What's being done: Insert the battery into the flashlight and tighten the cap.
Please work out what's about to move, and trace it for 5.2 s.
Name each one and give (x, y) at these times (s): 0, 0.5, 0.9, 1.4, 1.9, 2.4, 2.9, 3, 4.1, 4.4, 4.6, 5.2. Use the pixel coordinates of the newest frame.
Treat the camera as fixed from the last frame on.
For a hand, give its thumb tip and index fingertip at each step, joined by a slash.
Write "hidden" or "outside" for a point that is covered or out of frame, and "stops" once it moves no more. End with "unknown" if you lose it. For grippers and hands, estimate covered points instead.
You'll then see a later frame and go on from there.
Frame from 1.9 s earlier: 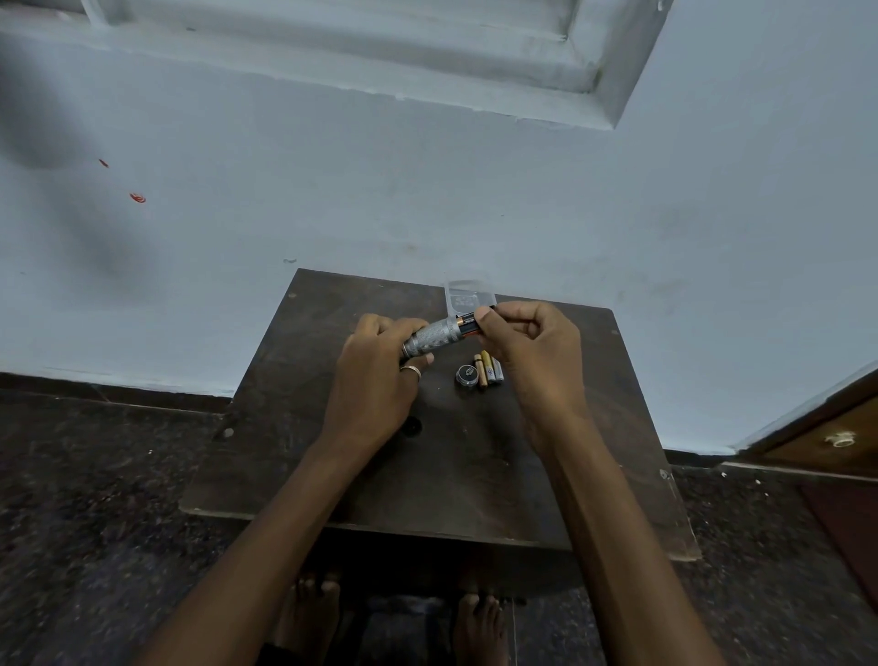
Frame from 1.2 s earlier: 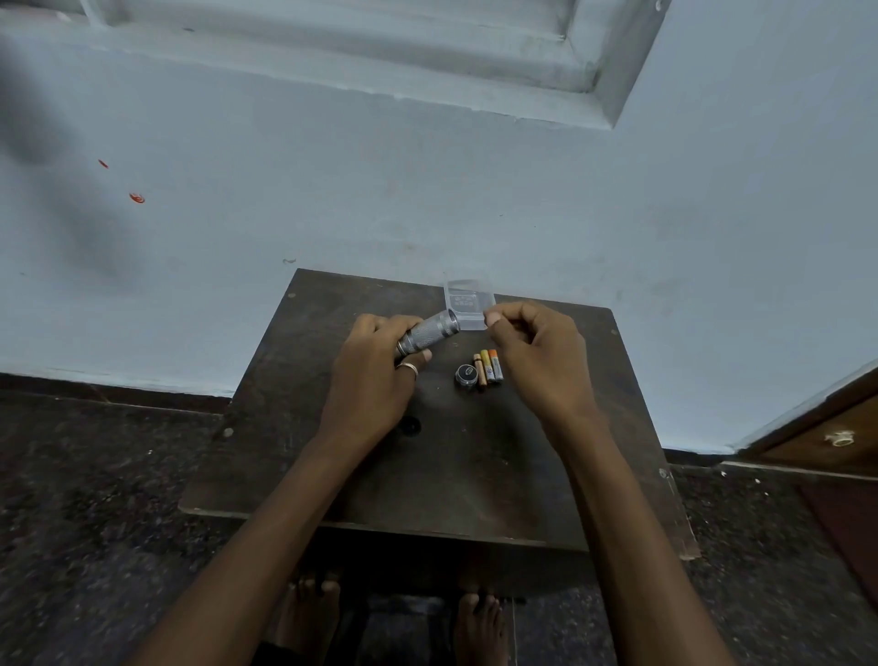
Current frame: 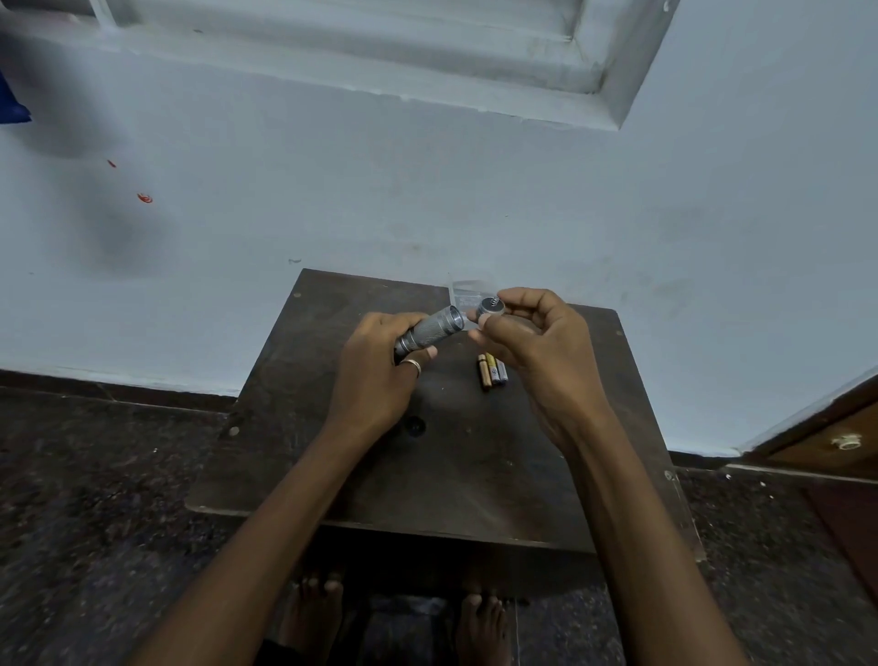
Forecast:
silver flashlight tail cap: (490, 309) (469, 325) (469, 332) (469, 336) (468, 344) stops
left hand: (429, 349)/(431, 313) (427, 354)/(433, 321) (424, 355)/(433, 319) (419, 356)/(434, 321) (417, 359)/(437, 324) (415, 355)/(434, 320) stops
right hand: (484, 323)/(497, 300) (473, 338)/(470, 308) (473, 343)/(468, 308) (471, 346)/(468, 318) (470, 319)/(475, 362) (468, 357)/(471, 329) (469, 326)/(471, 358) (470, 321)/(477, 367) (470, 364)/(470, 336) (471, 330)/(474, 371) (473, 334)/(472, 348) (470, 334)/(469, 353)

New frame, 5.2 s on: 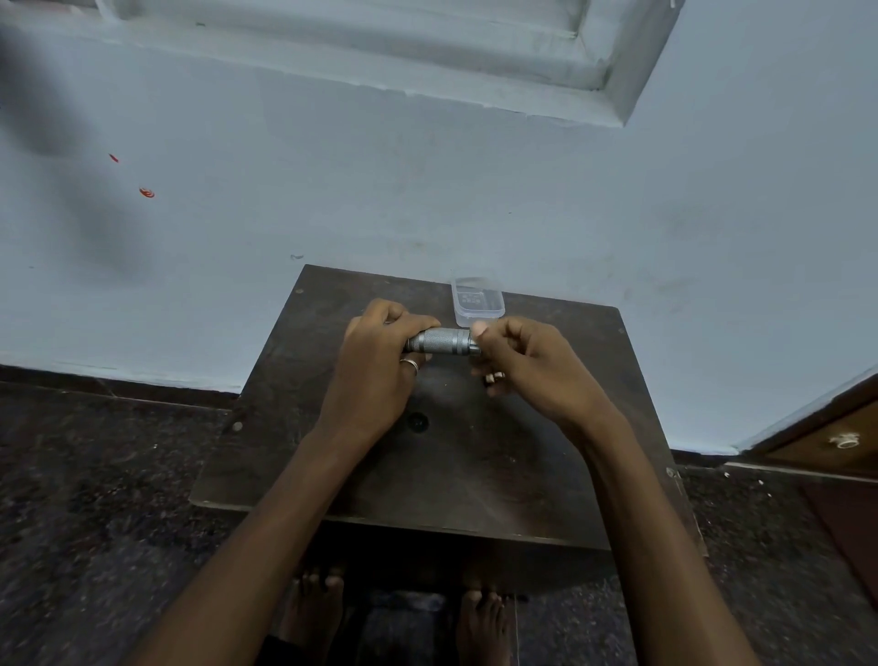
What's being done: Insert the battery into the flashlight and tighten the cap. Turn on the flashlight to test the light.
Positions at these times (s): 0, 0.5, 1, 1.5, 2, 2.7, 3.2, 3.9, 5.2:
silver flashlight: (429, 339) (430, 340) (429, 339) (428, 339) (429, 340) (430, 340) (429, 339) (427, 340) (476, 323)
silver flashlight tail cap: (473, 342) (475, 343) (473, 339) (474, 341) (472, 343) (474, 343) (473, 342) (469, 340) (523, 310)
left hand: (413, 354)/(440, 317) (416, 353)/(439, 316) (414, 353)/(437, 315) (412, 354)/(437, 315) (410, 354)/(437, 316) (410, 355)/(436, 318) (416, 353)/(437, 316) (414, 353)/(436, 318) (465, 348)/(450, 310)
right hand: (473, 330)/(472, 349) (476, 321)/(481, 369) (470, 339)/(474, 353) (470, 363)/(470, 333) (466, 329)/(475, 358) (474, 325)/(477, 356) (472, 326)/(478, 370) (468, 333)/(476, 365) (495, 296)/(523, 304)

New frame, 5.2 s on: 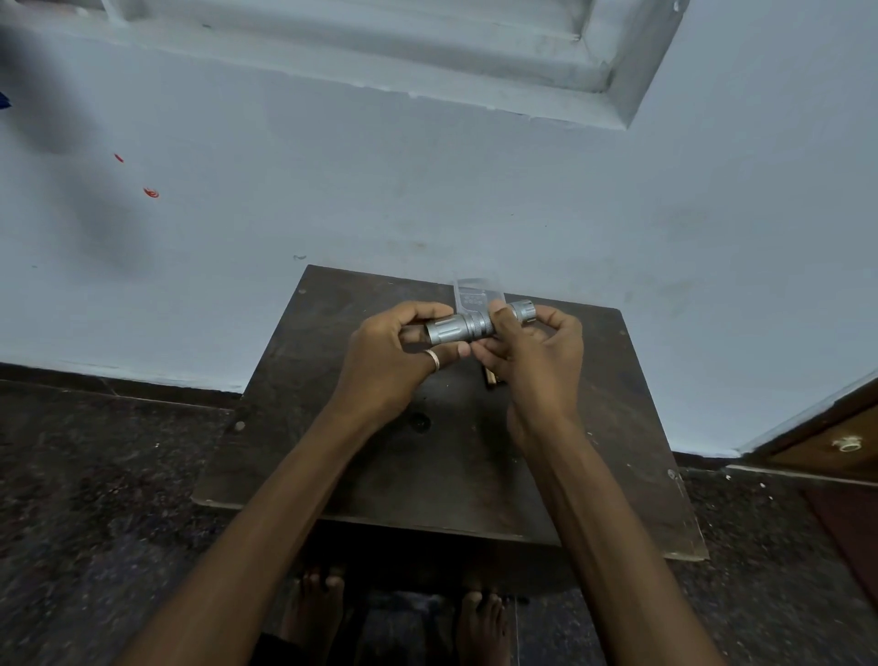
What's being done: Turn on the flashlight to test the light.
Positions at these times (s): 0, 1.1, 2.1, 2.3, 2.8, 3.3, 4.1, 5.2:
silver flashlight: (479, 324) (534, 305) (528, 301) (534, 299) (519, 303) (520, 278) (516, 298) (522, 293)
silver flashlight tail cap: (525, 312) (586, 298) (579, 288) (587, 289) (570, 290) (571, 295) (558, 278) (576, 282)
left hand: (468, 349)/(452, 311) (311, 248)/(382, 271) (312, 247)/(389, 270) (313, 247)/(387, 270) (310, 249)/(384, 272) (307, 252)/(377, 273) (304, 247)/(374, 274) (309, 247)/(387, 270)
right hand: (497, 297)/(525, 305) (561, 283)/(586, 293) (556, 277)/(578, 284) (565, 276)/(584, 282) (547, 279)/(565, 285) (533, 280)/(564, 284) (524, 290)/(570, 264) (554, 272)/(579, 282)

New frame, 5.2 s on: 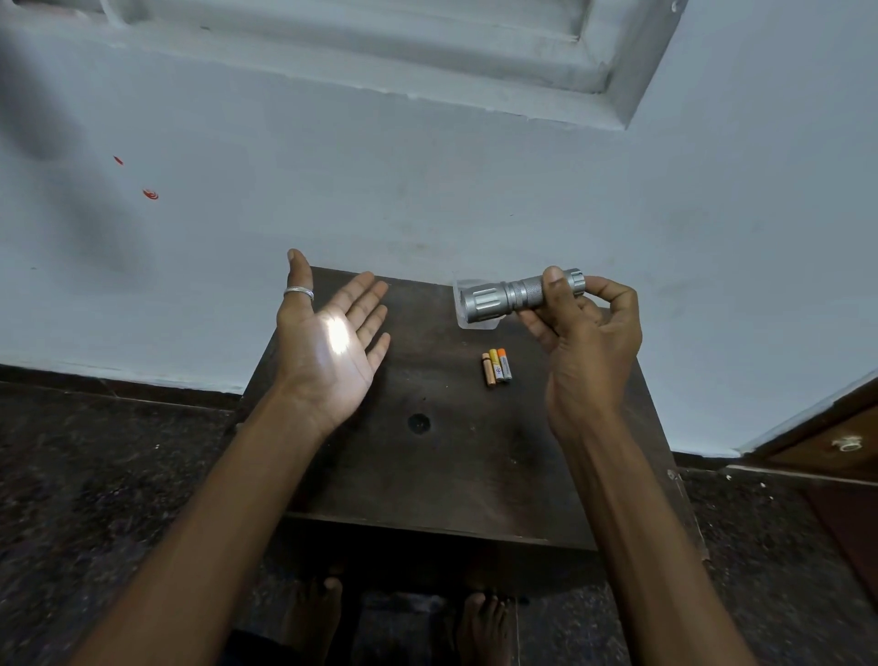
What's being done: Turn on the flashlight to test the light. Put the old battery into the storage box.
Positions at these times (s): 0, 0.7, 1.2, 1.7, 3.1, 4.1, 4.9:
silver flashlight: (521, 294) (514, 298) (480, 319) (437, 313) (325, 249) stops
silver flashlight tail cap: (575, 283) (568, 286) (518, 290) (453, 281) (320, 221) stops
orange battery: (488, 369) (488, 369) (488, 369) hidden hidden (482, 298) hidden
pair of orange and silver batteries: (501, 365) (501, 365) (501, 365) (501, 365) (501, 365) (515, 356) (478, 291)
left hand: (308, 249)/(386, 271) (303, 251)/(382, 273) (457, 334)/(459, 321) (417, 354)/(427, 324) (420, 339)/(411, 329) (459, 289)/(459, 280) (453, 277)/(452, 256)
right hand: (553, 273)/(578, 282) (548, 274)/(564, 282) (496, 291)/(528, 285) (416, 326)/(423, 336) (461, 321)/(467, 341) (502, 365)/(513, 359) (484, 297)/(476, 283)

